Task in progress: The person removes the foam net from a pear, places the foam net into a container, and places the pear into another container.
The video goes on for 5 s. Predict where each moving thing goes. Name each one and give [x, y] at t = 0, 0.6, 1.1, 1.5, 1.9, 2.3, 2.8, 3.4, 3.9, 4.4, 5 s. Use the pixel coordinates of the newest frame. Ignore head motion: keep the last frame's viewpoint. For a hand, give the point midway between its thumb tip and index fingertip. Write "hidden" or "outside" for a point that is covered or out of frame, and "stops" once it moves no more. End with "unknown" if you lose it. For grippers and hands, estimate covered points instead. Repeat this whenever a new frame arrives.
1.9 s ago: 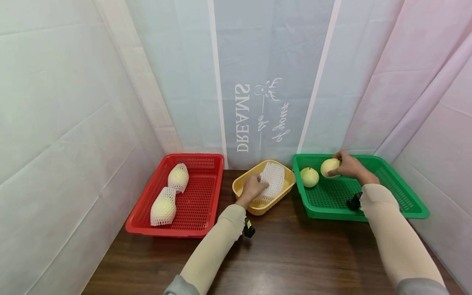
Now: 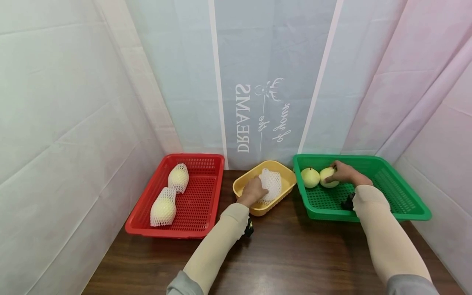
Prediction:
left hand: [268, 188] [267, 186] [264, 183] [262, 177] [261, 176] [261, 176] [260, 177] [253, 177] [244, 174] [234, 170] [223, 167]
right hand: [334, 174] [334, 168] [333, 166] [328, 165] [316, 164] [305, 166] [296, 173] [282, 181] [267, 187] [252, 191] [241, 191]

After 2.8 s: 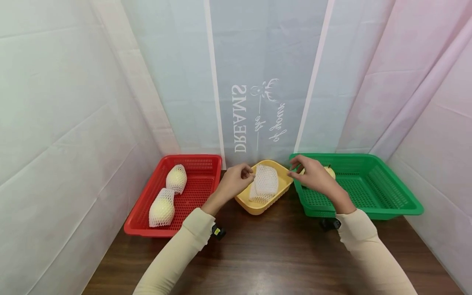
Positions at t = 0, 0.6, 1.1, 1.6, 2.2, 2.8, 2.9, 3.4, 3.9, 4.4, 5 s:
left hand: [257, 176] [250, 176] [241, 172] [231, 169] [221, 167] [212, 165] [211, 165] [205, 166] [197, 167] [190, 169] [184, 170]
right hand: [292, 171] [278, 179] [264, 185] [250, 189] [239, 190] [227, 191] [225, 191] [221, 193] [220, 192] stops

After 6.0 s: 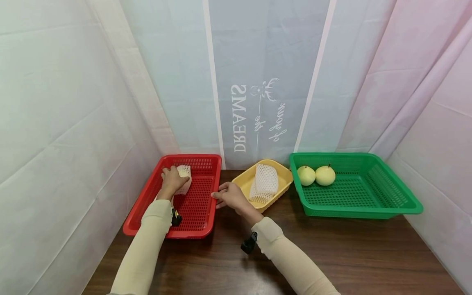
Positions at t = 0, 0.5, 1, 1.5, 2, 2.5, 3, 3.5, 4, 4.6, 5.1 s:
yellow pear: [182, 176] [184, 178] [184, 177] [185, 176] [187, 172] [192, 170] [193, 169] [197, 167] [203, 164] [211, 164] [216, 166]
white foam net: [184, 179] [185, 181] [186, 183] [186, 182] [188, 180] [194, 179] [194, 178] [196, 177] [204, 174] [211, 176] [216, 178]
left hand: [183, 174] [183, 175] [184, 175] [185, 175] [188, 172] [195, 170] [195, 170] [200, 168] [206, 165] [216, 164] [222, 164]
right hand: [216, 194] [216, 195] [216, 195] [217, 194] [216, 194] [217, 195] [217, 194] [219, 192] [223, 184] [228, 175] [232, 171]

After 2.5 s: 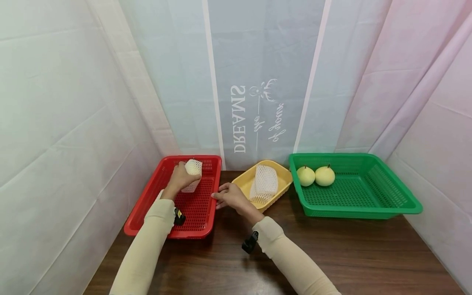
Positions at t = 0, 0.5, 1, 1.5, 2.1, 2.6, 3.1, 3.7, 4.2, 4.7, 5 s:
yellow pear: [192, 170] [193, 168] [197, 167] [203, 163] [211, 162] [216, 164] [221, 165] [226, 167] [231, 170] [237, 174] [242, 179]
white foam net: [192, 175] [193, 174] [197, 173] [203, 168] [211, 167] [216, 168] [221, 169] [226, 171] [231, 174] [237, 177] [242, 181]
left hand: [194, 171] [195, 170] [199, 169] [206, 165] [215, 164] [221, 164] [226, 165] [231, 167] [237, 169] [244, 174] [248, 178]
right hand: [216, 195] [217, 194] [219, 192] [223, 184] [228, 175] [231, 171] [234, 171] [239, 172] [244, 175] [251, 179] [255, 182]

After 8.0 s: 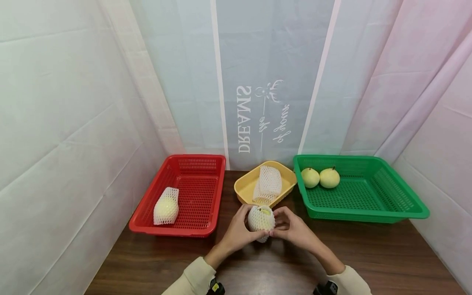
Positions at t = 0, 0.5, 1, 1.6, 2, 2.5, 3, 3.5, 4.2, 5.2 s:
yellow pear: [261, 220] [261, 223] [261, 226] stops
white foam net: [261, 222] [261, 225] [261, 227] [261, 228] [261, 229] [261, 229] [260, 229] [258, 229] [257, 232] [256, 233]
left hand: [268, 222] [268, 225] [269, 228] [269, 228] [269, 228] [270, 228] [269, 229] [269, 228] [265, 232] [262, 233]
right hand: [275, 226] [275, 230] [276, 232] [275, 225] [273, 217] [269, 218] [268, 222] [266, 228] stops

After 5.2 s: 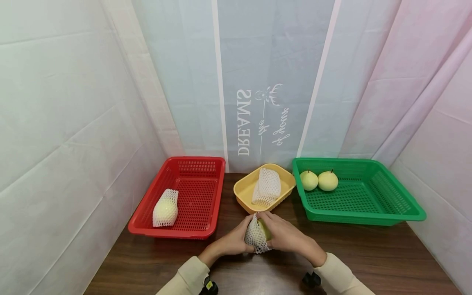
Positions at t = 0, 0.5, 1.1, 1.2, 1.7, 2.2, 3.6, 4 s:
yellow pear: [261, 231] [261, 231] [263, 228] [263, 227] [265, 224] [266, 220] [268, 212] [270, 205]
white foam net: [255, 235] [255, 235] [257, 233] [257, 233] [256, 229] [258, 226] [256, 223] [257, 222]
left hand: [261, 235] [262, 234] [262, 231] [262, 231] [261, 229] [261, 228] [259, 224] [259, 222]
right hand: [266, 233] [265, 234] [267, 229] [267, 228] [267, 226] [267, 224] [267, 215] [271, 208]

